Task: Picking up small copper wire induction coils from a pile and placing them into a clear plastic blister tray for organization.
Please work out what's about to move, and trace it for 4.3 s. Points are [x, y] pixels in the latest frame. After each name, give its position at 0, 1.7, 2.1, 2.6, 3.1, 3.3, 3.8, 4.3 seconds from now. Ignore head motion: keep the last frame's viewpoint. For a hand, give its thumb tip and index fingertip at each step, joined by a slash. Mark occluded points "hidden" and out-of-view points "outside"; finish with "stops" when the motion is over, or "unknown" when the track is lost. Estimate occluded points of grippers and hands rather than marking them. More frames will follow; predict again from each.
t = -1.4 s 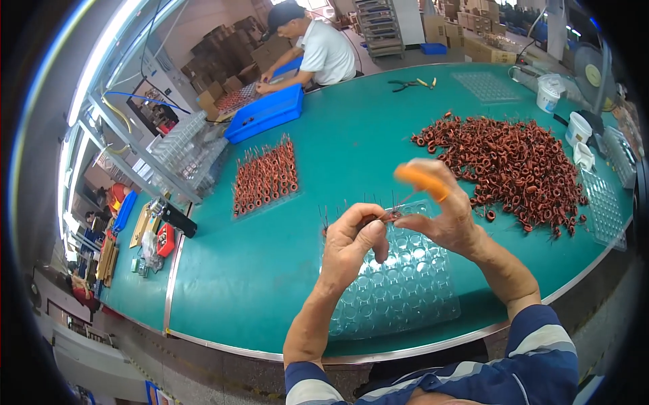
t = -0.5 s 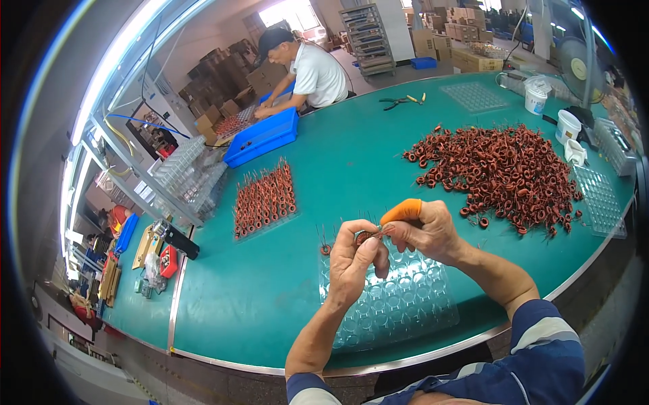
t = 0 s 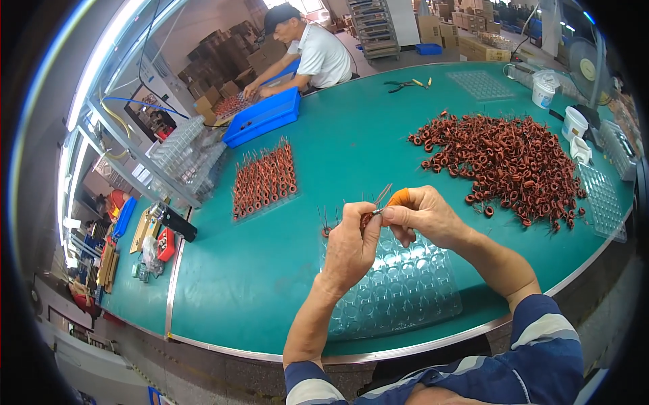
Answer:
copper wire coil: [369, 219] [376, 219] [406, 184] [411, 208] [407, 212] stops
left hand: [378, 219]/[367, 206] [379, 214]/[381, 208] [311, 200]/[296, 181] [311, 203]/[306, 189] [338, 205]/[334, 200] [377, 204]/[374, 200] [425, 226]/[421, 217] [399, 215]/[397, 209]
right hand: [386, 209]/[387, 222] [390, 206]/[385, 197] [418, 169]/[416, 166] [410, 198]/[410, 191] [496, 233]/[492, 220] [493, 224]/[490, 216] [494, 213]/[490, 201] [486, 243]/[483, 219]

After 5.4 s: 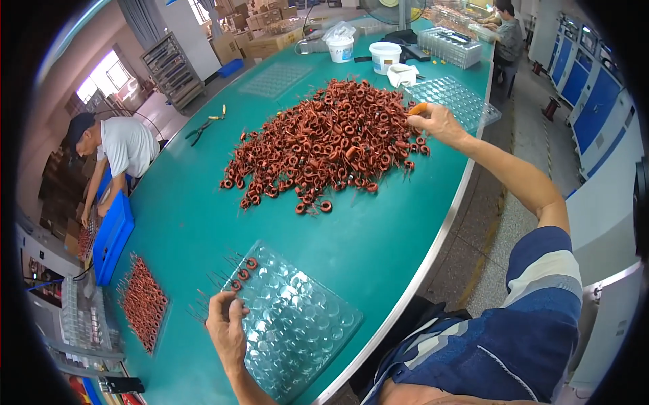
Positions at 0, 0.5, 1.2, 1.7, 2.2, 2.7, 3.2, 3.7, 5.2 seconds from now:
copper wire coil: hidden hidden hidden hidden [260, 274] [247, 282] [234, 289] [229, 297] [211, 305]
left hand: [235, 301]/[234, 296] [247, 301]/[246, 297] [220, 310]/[218, 304] [210, 315]/[209, 307] [254, 288]/[248, 266] [235, 289]/[244, 279] [226, 292]/[229, 278] [236, 297]/[226, 283] [215, 300]/[208, 289]
right hand: [410, 120]/[410, 117] [393, 24]/[403, 24] [263, 205]/[243, 196] [283, 193]/[266, 197] [252, 246]/[246, 243] [244, 281]/[248, 274] [245, 254]/[243, 258] [236, 264]/[242, 276] [216, 255]/[223, 258]

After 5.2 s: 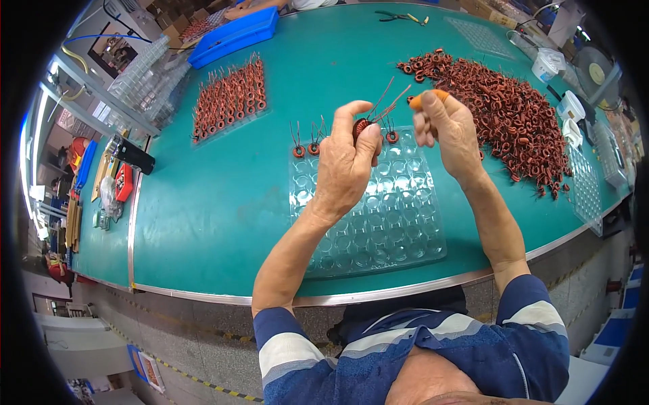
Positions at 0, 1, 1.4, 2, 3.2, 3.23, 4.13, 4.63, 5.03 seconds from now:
copper wire coil: [363, 129] [403, 148] [422, 144] [409, 141] [402, 138] [403, 137] [403, 139] hidden hidden
copper wire coil: hidden hidden hidden hidden hidden hidden [444, 116] [399, 151] [393, 146]
left hand: [377, 127]/[373, 114] [395, 166]/[387, 141] [388, 155]/[391, 133] [381, 132]/[386, 129] [352, 115]/[324, 82] [353, 116]/[325, 82] [355, 120]/[350, 96] [402, 138]/[407, 136] [382, 128]/[393, 137]
right hand: [424, 96]/[409, 107] [402, 133]/[405, 141] [411, 128]/[411, 135] [409, 115]/[397, 106] [411, 126]/[410, 122] [410, 126]/[409, 122] [449, 121]/[445, 113] [402, 169]/[400, 125] [401, 134]/[400, 120]

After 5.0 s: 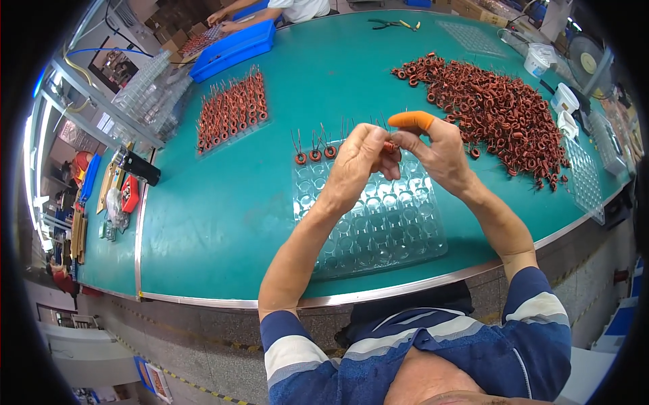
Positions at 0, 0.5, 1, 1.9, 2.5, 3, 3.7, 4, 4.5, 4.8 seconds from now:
copper wire coil: [389, 148] [372, 136] [370, 134] [364, 136] [364, 134] [366, 140] [367, 139] [361, 134] [373, 138] [372, 138]
left hand: [378, 130]/[390, 139] [383, 138]/[377, 121] [378, 132]/[380, 126] [375, 140]/[370, 124] [373, 131]/[379, 128] [375, 135]/[378, 136] [375, 134]/[378, 135] [370, 130]/[372, 127] [380, 144]/[379, 128] [385, 148]/[372, 136]
right hand: [397, 135]/[396, 123] [393, 141]/[401, 132] [397, 126]/[398, 129] [399, 119]/[391, 135] [387, 129]/[383, 132] [385, 131]/[381, 136] [394, 122]/[386, 123] [402, 107]/[394, 114] [391, 120]/[390, 135] [387, 126]/[389, 135]

